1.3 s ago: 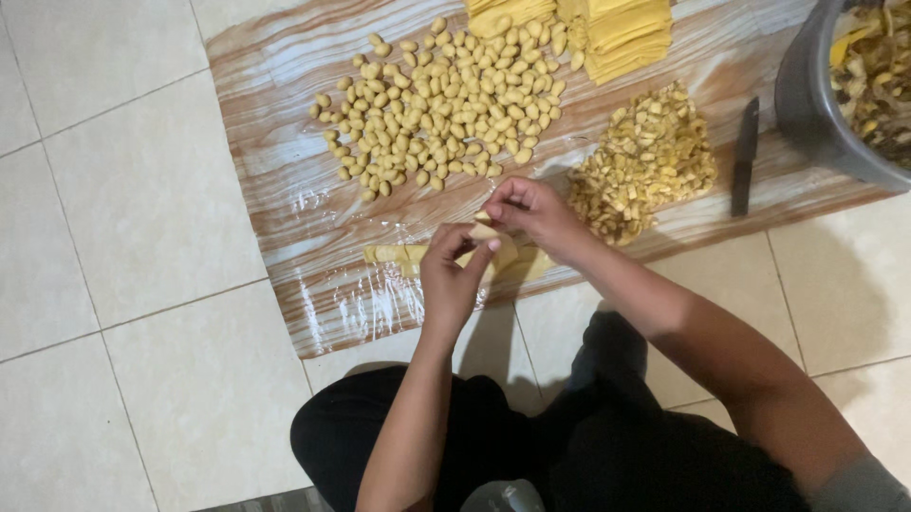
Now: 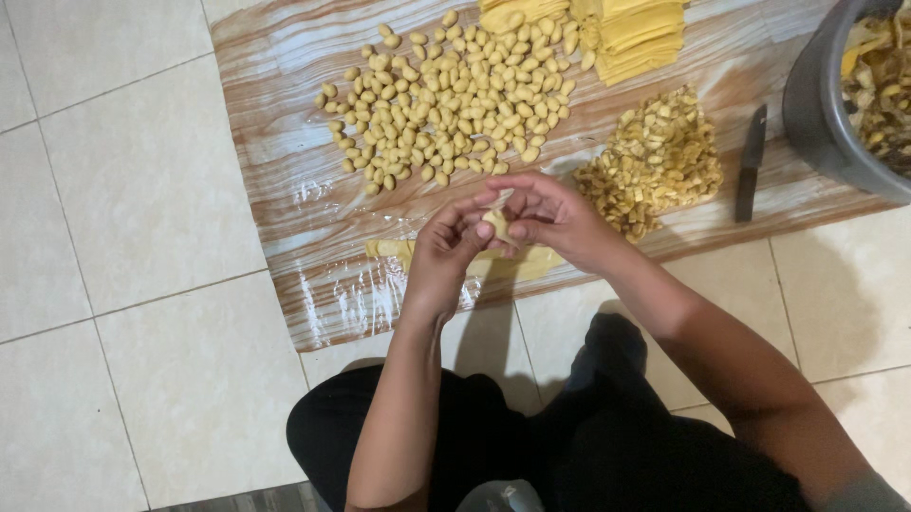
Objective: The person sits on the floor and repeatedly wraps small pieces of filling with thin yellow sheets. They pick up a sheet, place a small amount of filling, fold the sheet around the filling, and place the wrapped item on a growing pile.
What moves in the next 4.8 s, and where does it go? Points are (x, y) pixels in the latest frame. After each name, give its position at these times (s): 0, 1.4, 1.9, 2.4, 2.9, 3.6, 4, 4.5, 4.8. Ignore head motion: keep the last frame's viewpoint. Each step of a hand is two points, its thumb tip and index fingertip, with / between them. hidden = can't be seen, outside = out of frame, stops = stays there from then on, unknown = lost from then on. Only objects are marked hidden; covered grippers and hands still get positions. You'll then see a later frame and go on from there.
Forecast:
long yellow dough strip: (504, 247) (484, 214) (511, 235) (527, 245) (531, 243) (520, 219) (525, 257) (529, 264) (517, 267)
small filled dough piece: hidden hidden hidden hidden (661, 175) (581, 210) (530, 233) (527, 242) (514, 241)
left hand: (495, 229)/(492, 197) (430, 219)/(452, 193) (506, 229)/(506, 212) (554, 263)/(537, 236) (554, 264)/(541, 243) (529, 216)/(505, 191) (530, 236)/(527, 216) (524, 249)/(529, 237) (508, 233)/(501, 207)
right hand: (514, 229)/(494, 192) (634, 123)/(595, 109) (648, 128)/(646, 122) (652, 158)/(658, 154) (645, 175)/(646, 168) (547, 232)/(548, 213) (531, 247)/(525, 216) (534, 246)/(536, 232) (524, 250)/(508, 223)

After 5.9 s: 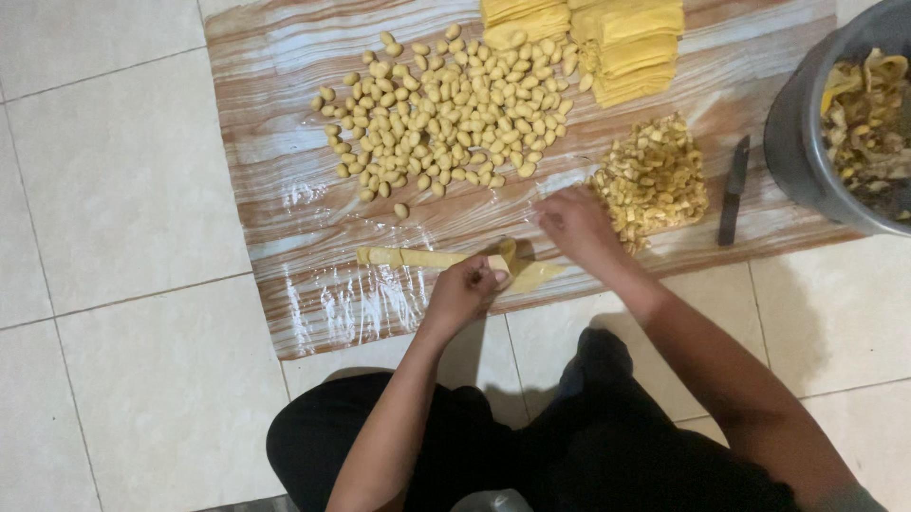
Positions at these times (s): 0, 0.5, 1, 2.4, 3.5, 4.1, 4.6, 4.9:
long yellow dough strip: (510, 266) (471, 247) (489, 260) (458, 265) (493, 278) (484, 284) (482, 270) (503, 269)
small filled dough piece: hidden hidden hidden (463, 218) (495, 241) (489, 248) hidden hidden
left hand: (503, 274)/(493, 284) (433, 224)/(422, 227) (473, 251)/(467, 255) (454, 221)/(444, 218) (502, 256)/(503, 235) (481, 236)/(480, 234) (460, 247)/(473, 237) (499, 282)/(488, 287)
right hand: (538, 218)/(534, 210) (577, 199)/(578, 191) (601, 259)/(598, 256) (473, 232)/(470, 223) (505, 243)/(507, 223) (501, 253)/(496, 236) (500, 277)/(500, 272) (507, 242)/(502, 236)

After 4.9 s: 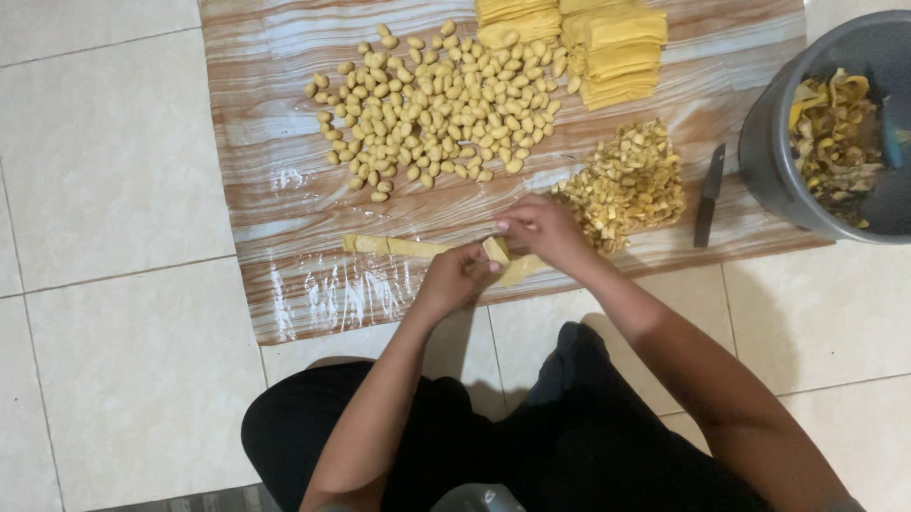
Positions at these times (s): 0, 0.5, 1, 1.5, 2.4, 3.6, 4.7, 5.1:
long yellow dough strip: (501, 256) (490, 256) (491, 247) (470, 225) (511, 258) (494, 263) (502, 245) (513, 261)
small filled dough piece: hidden hidden hidden hidden (505, 236) (480, 252) hidden hidden
small filled dough piece: hidden hidden hidden hidden hidden hidden (502, 217) (491, 236)
left hand: (497, 269)/(485, 274) (491, 254)/(480, 261) (495, 245)/(481, 241) (478, 218)/(459, 203) (503, 248)/(496, 235) (493, 254)/(483, 252) (513, 249)/(501, 230) (508, 246)/(504, 230)
right hand: (505, 229)/(500, 223) (548, 202)/(549, 193) (545, 202)/(540, 196) (491, 231)/(480, 205) (508, 247)/(509, 236) (494, 263)/(493, 255) (515, 218)/(515, 209) (502, 241)/(513, 208)

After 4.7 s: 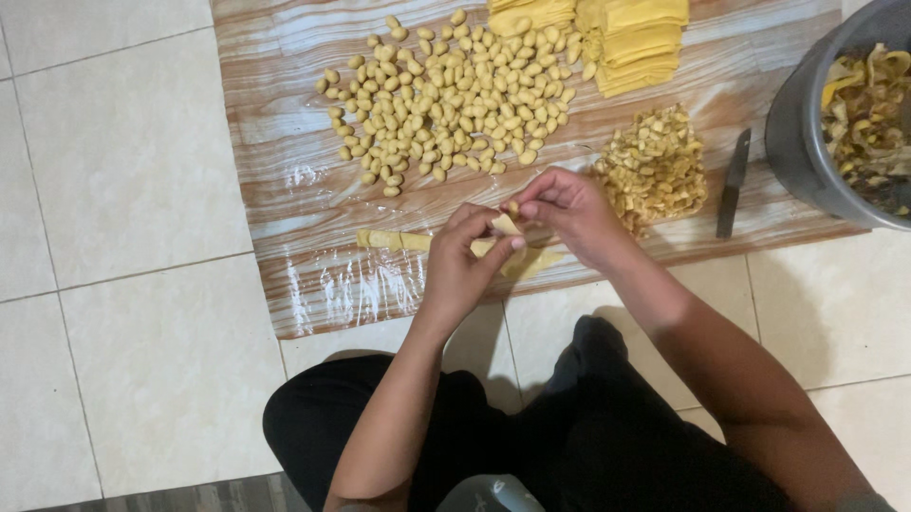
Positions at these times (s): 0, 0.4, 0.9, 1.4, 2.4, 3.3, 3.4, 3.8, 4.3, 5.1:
long yellow dough strip: (511, 238) (523, 254) (519, 256) (514, 249) (489, 242) (466, 235) (475, 239) (494, 211) (507, 234) (520, 245)
small filled dough piece: (512, 208) (500, 228) (502, 249) (506, 235) hidden hidden hidden hidden hidden hidden
left hand: (522, 241)/(509, 222) (517, 238)/(513, 222) (499, 236)/(490, 222) (500, 239)/(499, 207) (468, 246)/(481, 236) (444, 216)/(437, 209) (465, 230)/(462, 219) (503, 222)/(484, 203) (497, 231)/(498, 218) (510, 230)/(503, 198)
right hand: (526, 208)/(526, 200) (511, 232)/(522, 199) (512, 255)/(504, 236) (521, 244)/(507, 202) (501, 273)/(506, 267) (560, 189)/(562, 186) (546, 187)/(550, 183) (517, 227)/(518, 216) (507, 249)/(508, 227) (521, 245)/(506, 213)

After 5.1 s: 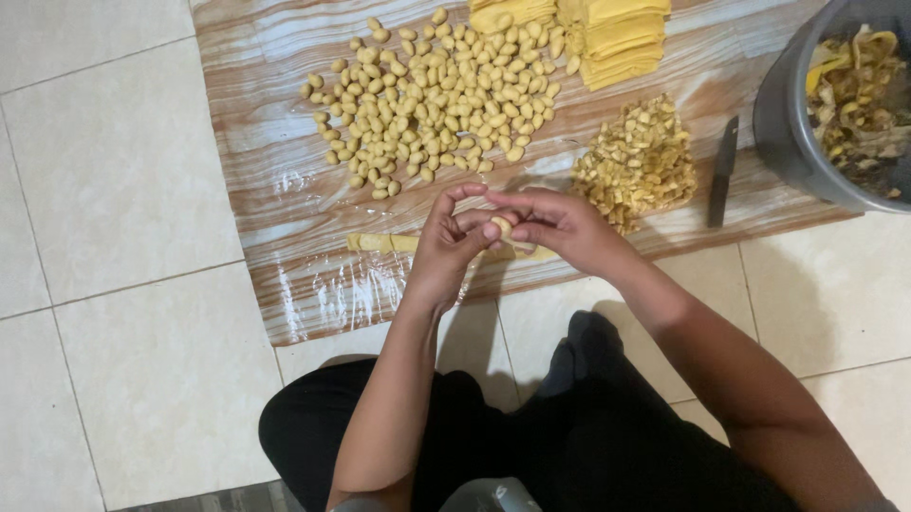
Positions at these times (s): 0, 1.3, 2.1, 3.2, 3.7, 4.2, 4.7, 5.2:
long yellow dough strip: (510, 238) (495, 245) (505, 234) (523, 191) (544, 204) (547, 216) (542, 215) (524, 239)
small filled dough piece: hidden hidden hidden hidden (543, 199) (547, 216) (541, 213) (492, 232)
left hand: (498, 223)/(490, 191) (500, 260)/(483, 263) (514, 239)/(508, 231) (518, 176)/(501, 165) (537, 201)/(541, 183) (543, 220)/(549, 207) (539, 208)/(547, 205) (522, 228)/(521, 211)
right hand: (510, 238)/(494, 206) (514, 221)/(508, 211) (576, 156)/(574, 157) (539, 196)/(538, 184) (541, 227)/(554, 203) (555, 216)/(559, 211) (547, 232)/(563, 220) (548, 255)/(553, 249)

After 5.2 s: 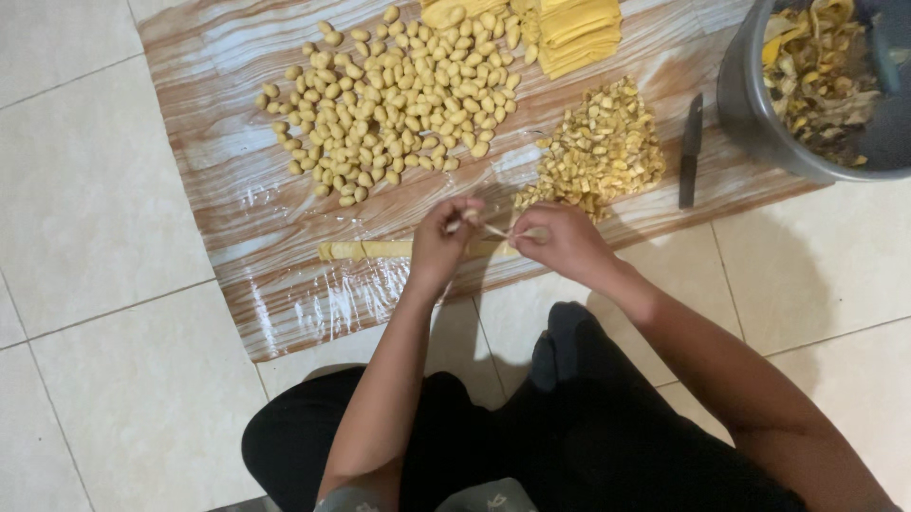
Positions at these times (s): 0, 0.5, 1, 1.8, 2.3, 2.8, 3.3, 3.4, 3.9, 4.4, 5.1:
yellow dough strip: (403, 249) (403, 249) (490, 247) (469, 232) (446, 209) (462, 228) (465, 243) (475, 236) (465, 232) (467, 228) (523, 101)
small filled dough piece: (455, 223) (487, 251) hidden hidden hidden hidden hidden hidden hidden hidden hidden
left hand: (485, 216)/(484, 199) (513, 259)/(522, 233) (471, 186)/(475, 169) (474, 241)/(463, 240) (456, 213)/(436, 197) (469, 227)/(478, 217) (469, 224)/(470, 226) (484, 241)/(478, 234) (458, 216)/(454, 184) (484, 243)/(479, 220) (421, 223)/(418, 207)
right hand: (514, 242)/(518, 236) (515, 229)/(519, 227) (515, 257)/(525, 240) (556, 141)/(552, 135) (472, 206)/(471, 202) (480, 240)/(468, 200) (484, 248)/(486, 225) (486, 243)/(491, 234) (487, 237)/(467, 195) (492, 232)/(489, 223) (530, 93)/(533, 96)

